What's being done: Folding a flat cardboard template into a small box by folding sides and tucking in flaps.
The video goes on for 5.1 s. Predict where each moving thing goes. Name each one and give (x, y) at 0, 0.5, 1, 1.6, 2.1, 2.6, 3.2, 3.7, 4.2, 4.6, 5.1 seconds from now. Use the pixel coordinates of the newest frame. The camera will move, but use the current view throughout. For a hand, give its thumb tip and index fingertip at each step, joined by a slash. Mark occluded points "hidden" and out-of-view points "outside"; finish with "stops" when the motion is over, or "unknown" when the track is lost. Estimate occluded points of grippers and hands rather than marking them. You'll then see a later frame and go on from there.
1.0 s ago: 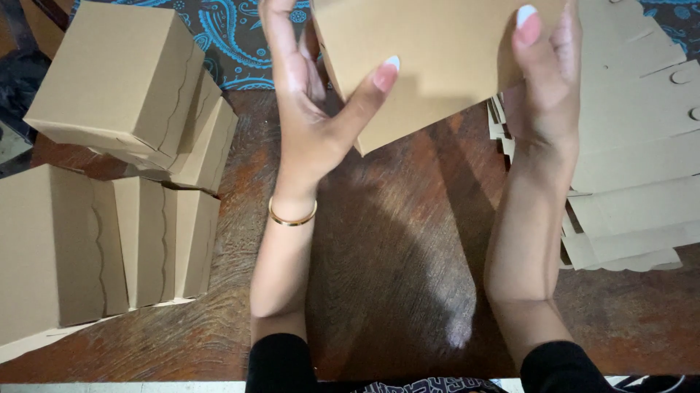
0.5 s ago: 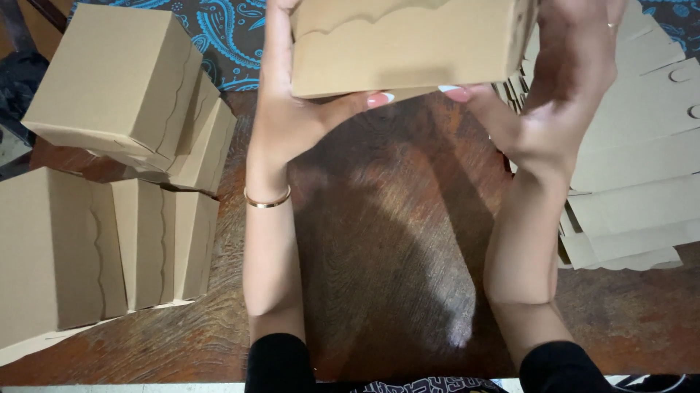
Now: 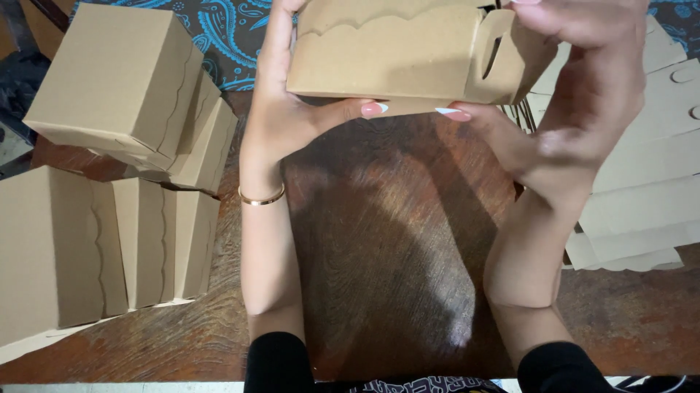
brown cardboard box with scalloped flap: (405, 49) (399, 53) (391, 62) (391, 59) (394, 58) (392, 78) (414, 82) (430, 81) (348, 30) (147, 19) (16, 195)
left hand: (381, 105)/(323, 3) (384, 99)/outside (360, 122)/outside (371, 113)/(330, 7) (383, 119)/(323, 4) (376, 137)/(358, 18) (432, 137)/(399, 37) (418, 150)/(394, 41) (335, 31)/(305, 12) (235, 28)/(183, 19) (35, 98)/(12, 72)
right hand: (451, 103)/(533, 15) (430, 113)/(525, 30) (411, 150)/(487, 49) (429, 132)/(505, 43) (438, 131)/(510, 59) (426, 151)/(475, 118) (402, 136)/(457, 24) (479, 99)/(477, 25) (604, 16)/outside (580, 7)/outside (546, 22)/outside

